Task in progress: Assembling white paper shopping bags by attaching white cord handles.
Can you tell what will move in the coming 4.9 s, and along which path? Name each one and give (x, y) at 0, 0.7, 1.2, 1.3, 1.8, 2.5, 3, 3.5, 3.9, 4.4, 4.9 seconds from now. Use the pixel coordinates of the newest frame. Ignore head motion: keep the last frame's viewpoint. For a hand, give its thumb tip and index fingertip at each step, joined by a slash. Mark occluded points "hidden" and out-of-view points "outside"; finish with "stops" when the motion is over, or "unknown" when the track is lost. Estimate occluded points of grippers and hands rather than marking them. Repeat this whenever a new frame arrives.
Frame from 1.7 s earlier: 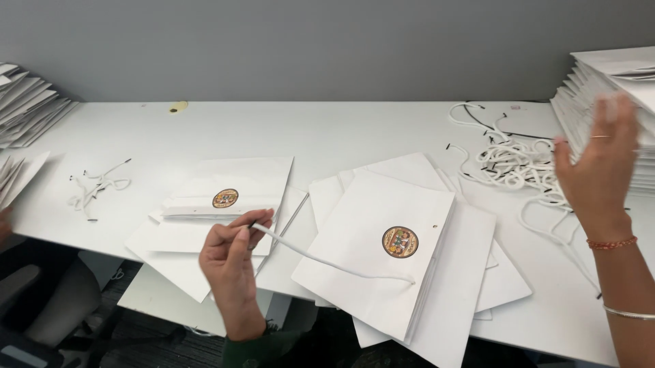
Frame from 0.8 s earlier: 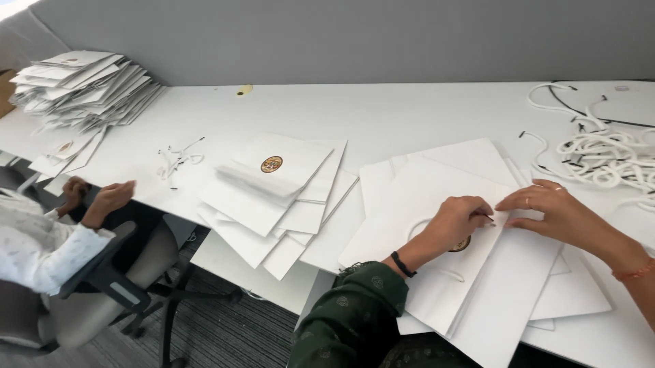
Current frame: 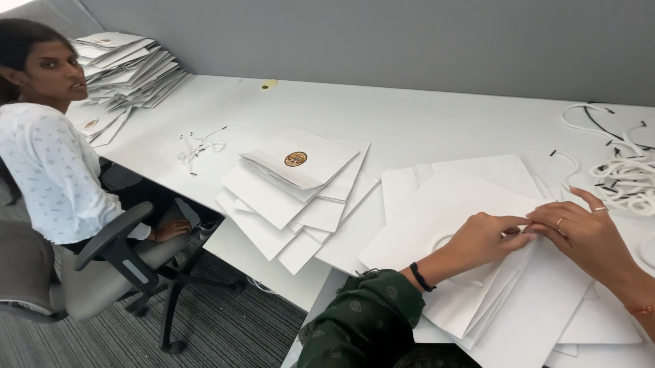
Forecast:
white paper bag with round logo: (489, 266) (483, 256) (476, 265) (477, 265) (475, 259) (462, 250) (452, 242) (479, 252) (483, 256) stops
white cord handle: (440, 241) (483, 262) (483, 267) (483, 267) (489, 252) stops
white cord handle: hidden hidden hidden hidden hidden (651, 184) outside (553, 257) (561, 270) stops
left hand: (523, 239)/(527, 224) (511, 230)/(507, 198) (504, 228)/(505, 212) (506, 229)/(504, 216) (471, 215)/(454, 200) (499, 285)/(466, 263) (480, 274)/(463, 244) (448, 242)/(454, 236) (451, 250)/(459, 248) (458, 259)/(461, 252) (456, 261)/(462, 251)
right hand: (531, 232)/(533, 222) (521, 233)/(523, 226) (524, 221)/(526, 223) (522, 223)/(522, 220) (557, 212)/(543, 206) outside outside (518, 238)/(511, 232) (491, 261)/(480, 255) (488, 265)/(485, 264) (485, 261)/(477, 256)

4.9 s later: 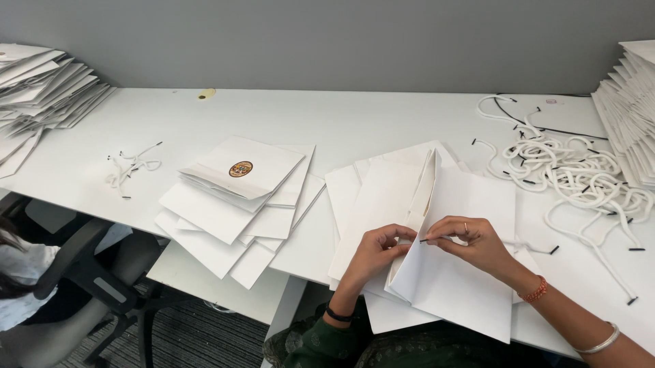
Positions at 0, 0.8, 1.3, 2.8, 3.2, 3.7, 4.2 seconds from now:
white paper bag with round logo: (435, 240) (437, 242) (441, 245) (472, 248) stops
white cord handle: (501, 243) (500, 245) (477, 215) (519, 248) (528, 247) (508, 247) (502, 249)
left hand: (411, 247)/(416, 237) (408, 244)/(410, 242) (405, 231)/(412, 235) (451, 214)/(450, 191) (451, 210)/(451, 170) (462, 202)/(463, 187) (461, 193)/(461, 186)
right hand: (436, 244)/(428, 241) (431, 248)/(420, 228) (483, 199)/(473, 183) (514, 213)/(511, 212) (503, 199)/(502, 201) (476, 191)/(469, 186) (468, 192)/(467, 183)

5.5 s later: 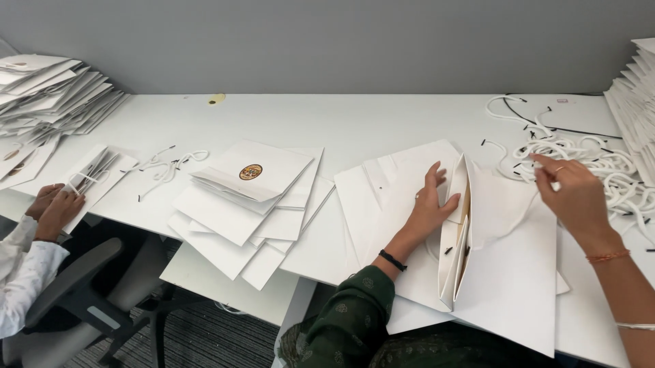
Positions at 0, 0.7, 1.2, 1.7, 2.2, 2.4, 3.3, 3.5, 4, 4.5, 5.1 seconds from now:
white paper bag with round logo: (481, 245) (474, 245) (477, 246) (480, 247) (485, 243) (474, 244) (467, 243) (467, 241) (517, 142) hidden hidden
white paper bag with round logo: (391, 194) (391, 194) (391, 194) (391, 194) (391, 194) (391, 194) (391, 194) (391, 194) (391, 194) (391, 194) (433, 215)
white cord handle: (428, 248) (428, 248) (428, 248) (428, 248) (428, 248) (443, 224) (542, 210) (543, 206) (610, 144) hidden hidden
white cord handle: (524, 215) (503, 236) (513, 244) (517, 253) (531, 229) (531, 217) (576, 240) (575, 238) (603, 195) hidden hidden
left hand: (458, 195)/(444, 164) (454, 198)/(457, 173) (459, 199)/(464, 188) (463, 199)/(465, 196) (477, 206)/(455, 171) (463, 198)/(467, 179) (483, 229)/(475, 187) (473, 218)/(470, 190) (384, 173)/(390, 173) (387, 189)/(392, 186) (415, 262)/(406, 213)
right hand: (534, 172)/(528, 162) (485, 193)/(481, 184) (477, 197)/(474, 188) (483, 196)/(471, 183) (517, 180)/(517, 164) (518, 181)/(515, 166) (557, 181)/(572, 205) (551, 181)/(565, 219) outside/(650, 127) outside (640, 121)/(640, 103)

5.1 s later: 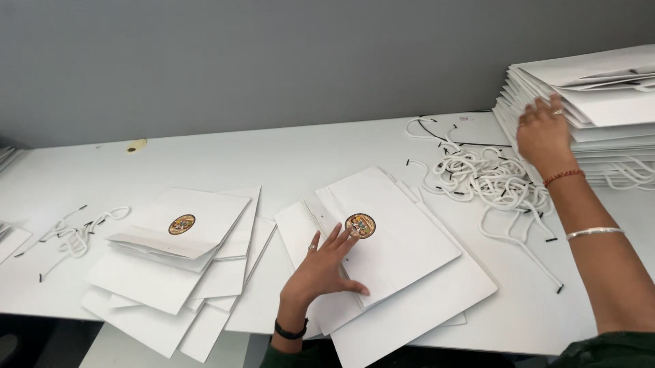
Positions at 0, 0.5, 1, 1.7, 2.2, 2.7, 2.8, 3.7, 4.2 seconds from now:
white paper bag with round logo: (370, 237) (372, 232) (370, 235) (363, 228) (365, 227) (353, 247) (358, 258) stops
white cord handle: hidden (495, 190) (472, 195) (531, 156) (478, 190) (457, 218) (443, 223) (421, 240) (300, 248)
left hand: (366, 281)/(351, 233) (368, 263)/(348, 219) (332, 250)/(327, 213) (318, 232)/(314, 225) (324, 239)/(320, 229) (345, 273)/(346, 266) (362, 284)/(365, 277) (376, 277)/(375, 280) (230, 225)/(232, 222)
right hand: (523, 130)/(521, 116) (481, 192)/(487, 188) (463, 194)/(467, 191) (537, 130)/(542, 123) (479, 156)/(472, 154) (434, 200)/(431, 195) (403, 243)/(399, 238) (384, 282)/(382, 264) (398, 264)/(383, 244)

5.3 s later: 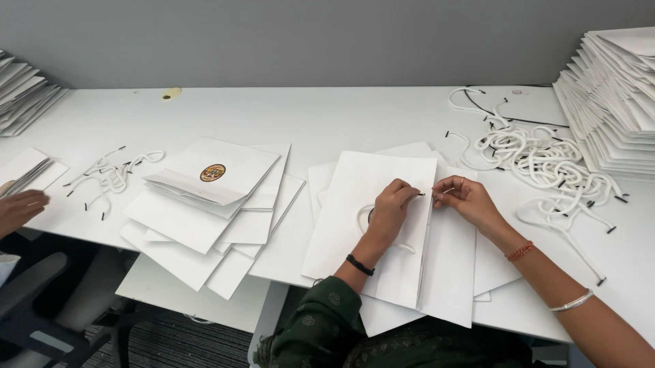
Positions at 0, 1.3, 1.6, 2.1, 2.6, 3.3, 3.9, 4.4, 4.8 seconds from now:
white paper bag with round logo: (394, 233) (389, 230) (386, 225) (390, 220) (429, 227) stops
white cord handle: (360, 217) (385, 190) (355, 206) stops
white cord handle: hidden (488, 165) (486, 167) (494, 162) (516, 165) (463, 202) (468, 187) (452, 211) (453, 205)
left hand: (413, 196)/(418, 192) (381, 181)/(376, 176) (442, 239)/(397, 198) (398, 213)/(388, 214) (401, 218)/(402, 226) (395, 222)/(394, 207) (394, 229)/(398, 227) (403, 239)/(407, 235) (398, 235)/(403, 237)
right hand: (438, 196)/(433, 190) (491, 170)/(491, 161) (488, 175)/(488, 164) (495, 166)/(501, 165) (543, 168)/(529, 162) (471, 233)/(458, 220) (443, 221)/(432, 212) (430, 234)/(428, 231) (419, 239)/(420, 236)

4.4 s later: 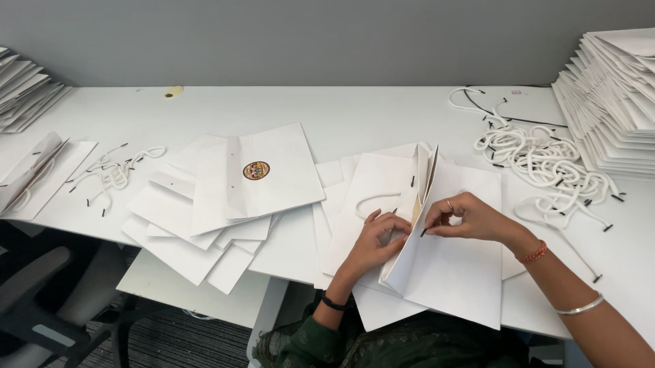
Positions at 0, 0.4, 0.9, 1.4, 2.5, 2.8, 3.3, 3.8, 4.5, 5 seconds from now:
white cord handle: (455, 213) (456, 207) (454, 210) (446, 199) (461, 212) (453, 215) (454, 214) (454, 214) (456, 222) (455, 230)
left hand: (405, 240)/(410, 236) (400, 236)/(406, 238) (403, 236)/(404, 241) (394, 215)/(406, 217) (407, 196)/(408, 178) (409, 199)/(419, 177) (407, 194)/(414, 172) (407, 194)/(410, 172) (416, 204)/(408, 158) (416, 195)/(404, 155)
right hand: (433, 236)/(430, 233) (422, 240)/(422, 237) (414, 245)/(414, 235) (453, 200)/(448, 193) (480, 165)/(477, 157) (456, 184)/(453, 178) (443, 182)/(440, 176) (442, 178)/(438, 174) (429, 182)/(425, 170) (427, 185)/(414, 166)

